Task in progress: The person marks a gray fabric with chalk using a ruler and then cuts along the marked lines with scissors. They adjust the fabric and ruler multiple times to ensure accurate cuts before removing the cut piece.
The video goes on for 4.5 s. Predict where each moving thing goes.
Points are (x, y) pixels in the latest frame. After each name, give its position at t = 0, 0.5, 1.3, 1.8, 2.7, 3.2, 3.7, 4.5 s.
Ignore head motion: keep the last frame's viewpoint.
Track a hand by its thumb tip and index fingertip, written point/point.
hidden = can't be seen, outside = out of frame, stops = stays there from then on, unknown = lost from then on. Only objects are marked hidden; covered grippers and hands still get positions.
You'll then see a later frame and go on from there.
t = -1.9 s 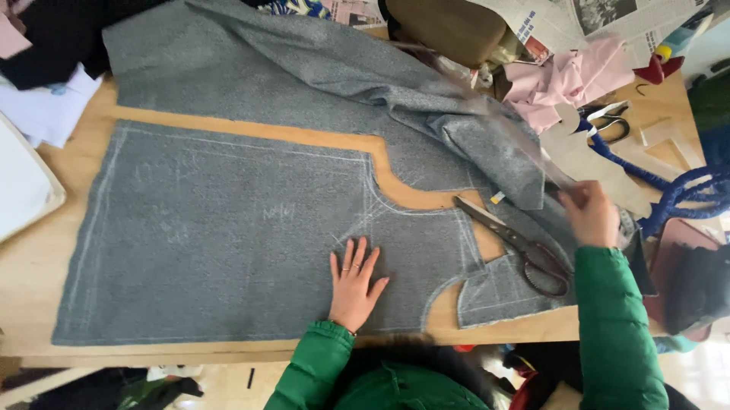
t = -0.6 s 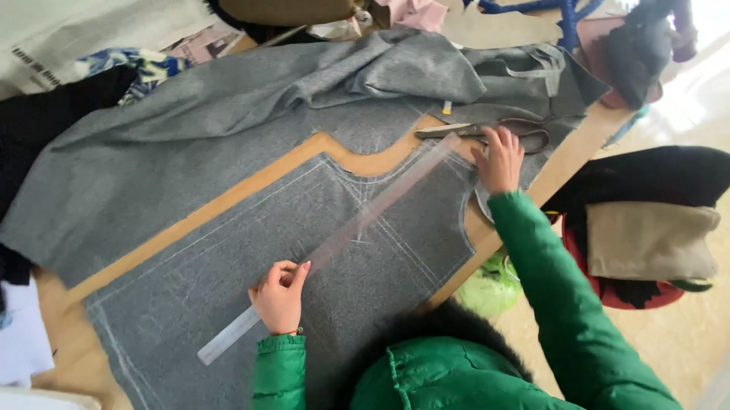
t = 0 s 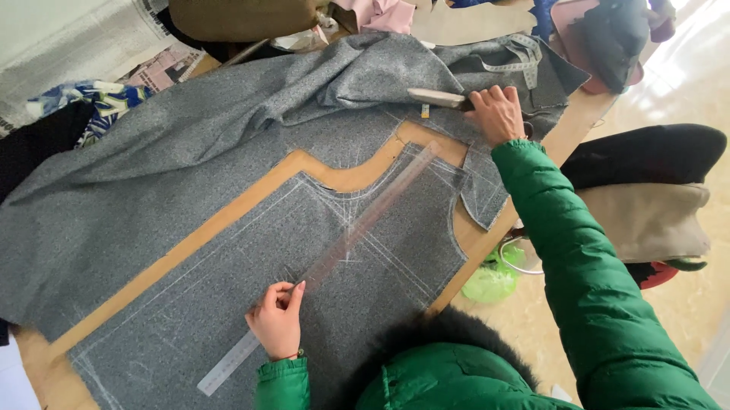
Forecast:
large dark tailor's scissors: (470, 104) (486, 109) (499, 112) stops
left hand: (303, 288)/(293, 292) (312, 286)/(303, 289) (294, 277)/(284, 288) (291, 279)/(282, 290) (298, 277)/(283, 286) stops
right hand: (464, 115)/(476, 102) (479, 116)/(496, 110) (430, 150)/(435, 145) (427, 153)/(433, 147) (429, 152)/(434, 142) stops

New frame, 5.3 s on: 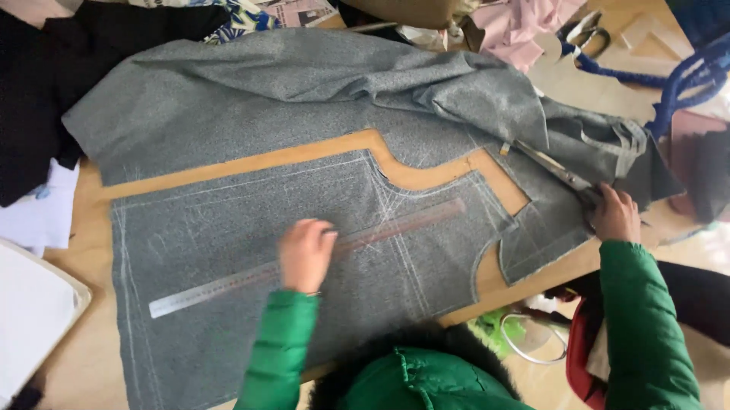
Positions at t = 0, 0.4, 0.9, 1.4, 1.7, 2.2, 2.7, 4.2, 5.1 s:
long clear ruler: (310, 257) (310, 257) (310, 257) (310, 257) (310, 257) (310, 257) (310, 257) (309, 283) (350, 126)
large dark tailor's scissors: (576, 184) (582, 182) (555, 176) (448, 235) (429, 230) (394, 219) (399, 217) (533, 163) (533, 163)
chalk-marked gray fabric panel: (299, 262) (304, 267) (295, 263) (283, 266) (282, 269) (284, 270) (282, 261) (313, 266) (313, 266)
left hand: (332, 234)/(329, 228) (456, 190)/(462, 169) (449, 214)/(453, 209) (407, 237)/(400, 241) (367, 223)/(376, 232) (377, 234)/(371, 237) (381, 247)/(373, 240) (359, 296)/(327, 291) (408, 231)/(377, 211)
right hand: (602, 205)/(601, 181) (601, 217)/(603, 178) (569, 209)/(586, 182) (462, 226)/(454, 254) (438, 230)/(426, 231) (400, 214)/(400, 217) (398, 211)/(404, 222) (420, 310)/(405, 286) (421, 174)/(410, 163)

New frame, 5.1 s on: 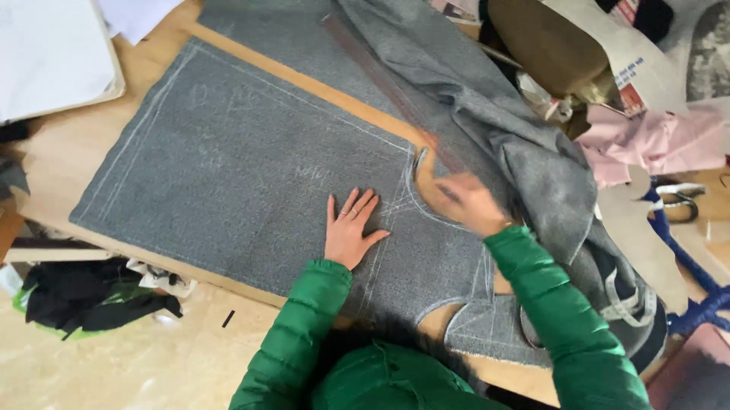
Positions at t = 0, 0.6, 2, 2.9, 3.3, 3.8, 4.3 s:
left hand: (390, 234)/(378, 198) (385, 221)/(378, 203) (394, 216)/(402, 208) (394, 214)/(408, 198) (398, 215)/(408, 195) (396, 210)/(392, 204) (407, 207)/(398, 196)
right hand: (436, 196)/(434, 181) (414, 203)/(406, 189) (432, 197)/(412, 193) (447, 208)/(443, 197) (436, 231)/(431, 214) (415, 196)/(411, 189) (413, 196)/(414, 189)

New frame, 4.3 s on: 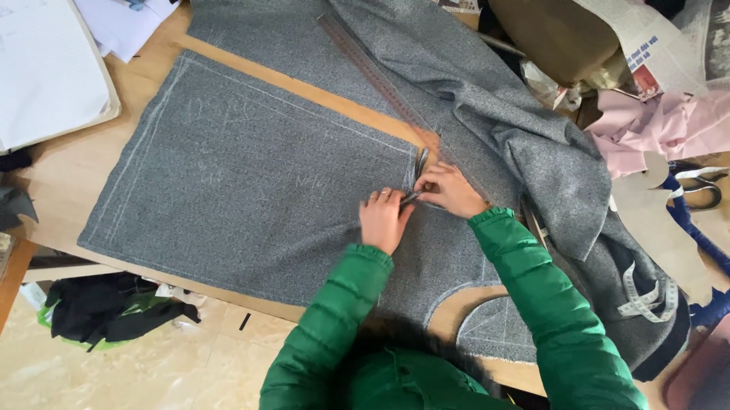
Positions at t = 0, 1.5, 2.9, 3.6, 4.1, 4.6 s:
large dark tailor's scissors: (537, 238) (537, 238) (537, 238) (537, 238) (537, 238) (552, 252)
left hand: (411, 210)/(401, 199) (368, 222)/(367, 218) (400, 209)/(399, 206) (388, 206)/(387, 204) (386, 213)/(405, 192) (394, 206)/(406, 194)
right hand: (417, 198)/(417, 190) (414, 196)/(414, 189) (416, 202)/(413, 189) (411, 199)/(416, 191) (412, 196)/(416, 189) (418, 167)/(424, 160)

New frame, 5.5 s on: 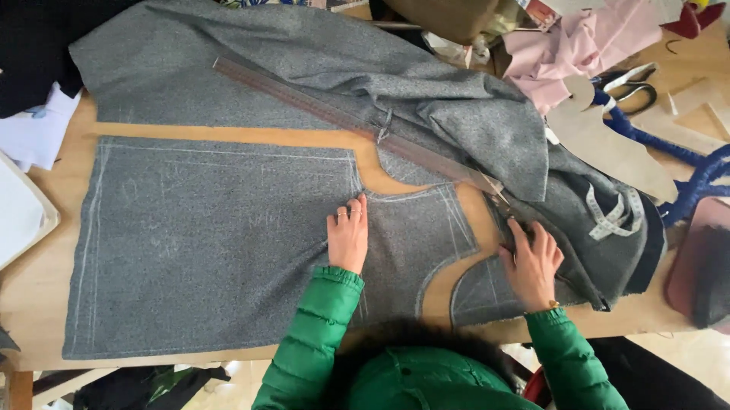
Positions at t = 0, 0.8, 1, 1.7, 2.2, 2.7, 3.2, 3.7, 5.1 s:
large dark tailor's scissors: (518, 229) (526, 242) (522, 242) (557, 259) (538, 225) (531, 224) (533, 225) (527, 229) (510, 234)
left hand: (356, 218)/(360, 198) (356, 216)/(361, 201) (359, 216)/(362, 200) (366, 203)/(364, 202) (366, 204)/(363, 201) (366, 201)/(365, 197) stops
right hand: (502, 252)/(513, 222) (533, 278)/(546, 243) (533, 276)/(549, 237) (574, 294)/(574, 260) (561, 255)/(548, 222) (550, 258)/(541, 223) (548, 258)/(540, 224) (547, 262)/(537, 226) (533, 264)/(522, 231)

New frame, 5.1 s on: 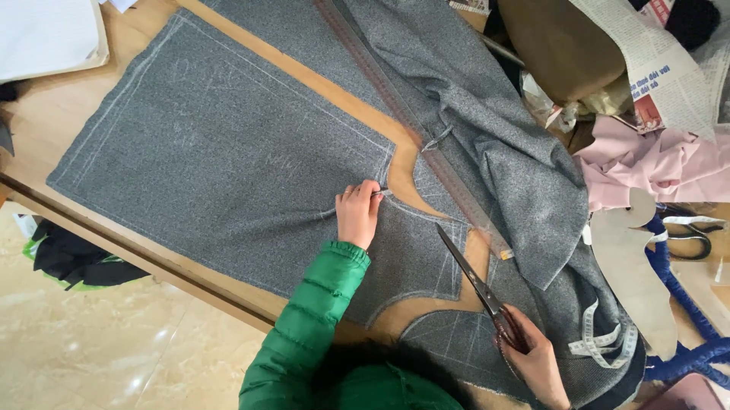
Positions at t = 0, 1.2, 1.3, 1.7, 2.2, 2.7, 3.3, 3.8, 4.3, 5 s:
large dark tailor's scissors: (490, 303) (435, 261) (435, 261) (435, 265) (436, 266) (438, 268) (528, 310) (548, 313) (476, 258) (476, 260)
left hand: (377, 193)/(375, 198) (366, 196)/(371, 194) (362, 201)/(368, 195) (352, 223)/(357, 202) (367, 237)/(353, 205) (386, 221)/(375, 192) (385, 220)/(379, 190) stops
right hand: (495, 341)/(503, 306) (448, 295)/(448, 261) (447, 294)/(447, 261) (445, 294)/(444, 261) (445, 293)/(444, 262) (447, 295)/(446, 264) (532, 332)/(510, 302) (566, 315)/(534, 332) (500, 252)/(495, 296) (483, 271)/(473, 281)

